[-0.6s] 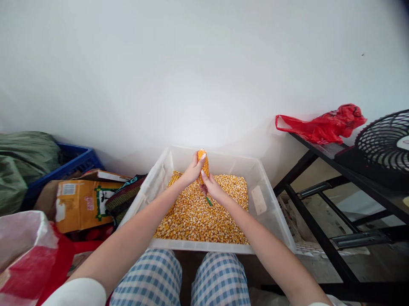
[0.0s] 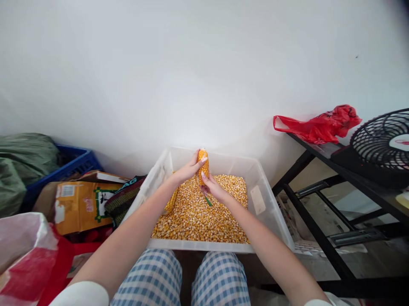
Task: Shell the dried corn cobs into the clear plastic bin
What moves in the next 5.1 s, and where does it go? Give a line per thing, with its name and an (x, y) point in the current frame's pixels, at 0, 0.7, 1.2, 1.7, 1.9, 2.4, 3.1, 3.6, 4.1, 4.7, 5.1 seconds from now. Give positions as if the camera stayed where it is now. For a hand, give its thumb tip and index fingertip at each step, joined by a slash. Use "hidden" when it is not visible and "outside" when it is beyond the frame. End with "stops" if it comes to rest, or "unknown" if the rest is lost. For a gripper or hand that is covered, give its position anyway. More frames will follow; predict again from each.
right hand: (203, 175)/(200, 174) (210, 168)/(201, 175) (209, 169)/(203, 173) (209, 168)/(205, 171) (211, 168)/(206, 170) (213, 166)/(208, 170) (213, 167)/(210, 168) (214, 167)/(211, 168) (213, 167)/(209, 169) (212, 168)/(209, 172) (212, 169)/(209, 173)

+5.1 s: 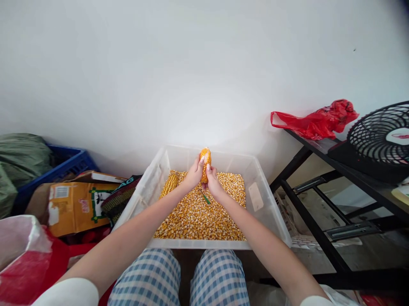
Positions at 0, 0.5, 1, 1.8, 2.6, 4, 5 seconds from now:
partly shelled yellow corn cob: (205, 166) (206, 166) (206, 165) (207, 163) (203, 162) (216, 176) (217, 177)
right hand: (209, 167)/(206, 171) (210, 166)/(206, 169) (210, 165)/(206, 168) (212, 164)/(207, 166) (222, 157)/(217, 163) (227, 160)/(226, 163) (235, 156)/(229, 161)

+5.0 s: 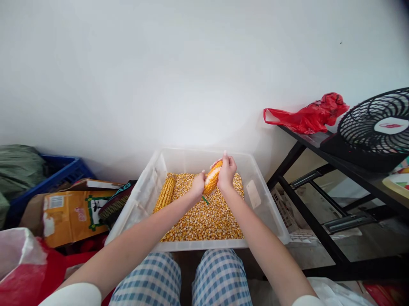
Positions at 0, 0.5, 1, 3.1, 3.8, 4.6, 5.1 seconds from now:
partly shelled yellow corn cob: (213, 177) (221, 172) (220, 175) (219, 172) (192, 174) stops
left hand: (205, 171)/(209, 178) (213, 167)/(219, 172) (213, 169)/(217, 172) (216, 184)/(220, 176) unknown
right hand: (229, 155)/(224, 161) (238, 161)/(234, 163) (234, 163)/(230, 166) (233, 152)/(229, 158) (192, 189)/(193, 181) (190, 192)/(192, 181) (200, 183)/(197, 175)

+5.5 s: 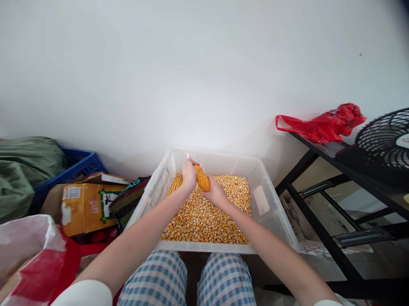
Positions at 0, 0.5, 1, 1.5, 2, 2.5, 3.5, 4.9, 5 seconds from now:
partly shelled yellow corn cob: (202, 178) (206, 175) (218, 174) (227, 181) (226, 184) (225, 181) (227, 183) (214, 175) (215, 175)
left hand: (189, 157)/(197, 165) (198, 154)/(205, 164) (222, 181)/(222, 179) (227, 196)/(230, 188) (231, 197)/(230, 197) (230, 196)/(229, 190) (231, 197)/(231, 191) (221, 180)/(221, 183) (222, 180)/(221, 183)
right hand: (204, 192)/(205, 182) (208, 187)/(209, 176) (234, 158)/(226, 161) (247, 162)/(237, 170) (244, 161)/(232, 167) (239, 160)/(230, 168) (242, 161)/(232, 167) (226, 161)/(218, 165) (228, 160)/(217, 165)

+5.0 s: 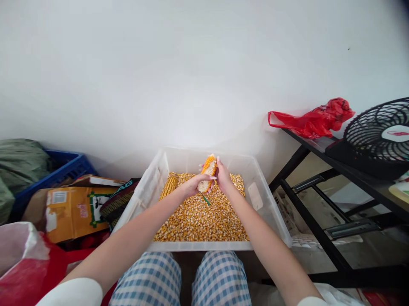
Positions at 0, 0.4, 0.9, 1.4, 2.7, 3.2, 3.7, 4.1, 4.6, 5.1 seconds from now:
partly shelled yellow corn cob: (207, 173) (208, 175) (208, 175) (208, 177) (207, 175) (219, 179) (220, 178) (220, 179) (218, 177) (219, 182)
left hand: (214, 179)/(214, 182) (216, 182)/(215, 182) (215, 182)/(215, 182) (216, 184)/(215, 183) (214, 181)/(213, 183) (216, 189)/(214, 181) (225, 191)/(225, 182) (217, 190)/(216, 182) (219, 190)/(216, 185) (216, 192)/(215, 184)
right hand: (220, 158)/(209, 163) (218, 159)/(211, 162) (218, 160)/(210, 162) (219, 160)/(212, 160) (217, 161)/(211, 157) (238, 161)/(229, 168) (240, 153)/(227, 163) (239, 161)/(231, 168) (240, 154)/(226, 163) (239, 159)/(231, 166)

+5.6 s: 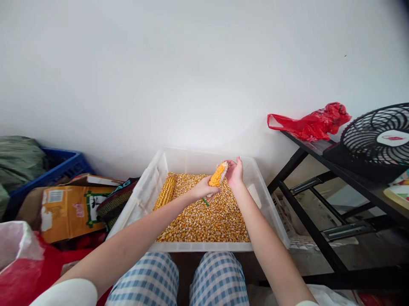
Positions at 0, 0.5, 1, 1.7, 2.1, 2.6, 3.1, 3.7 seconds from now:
left hand: (221, 190)/(219, 185) (221, 192)/(219, 185) (218, 188)/(212, 179) (223, 192)/(221, 186) (210, 188)/(211, 179) (222, 192)/(221, 186) (220, 195)/(220, 185) (216, 182)/(217, 180)
right hand: (238, 157)/(227, 162) (242, 158)/(232, 166) (237, 157)/(227, 165) (242, 157)/(229, 164) (236, 166)/(230, 171) (240, 158)/(229, 164) (234, 159)/(226, 166) (222, 159)/(219, 153)

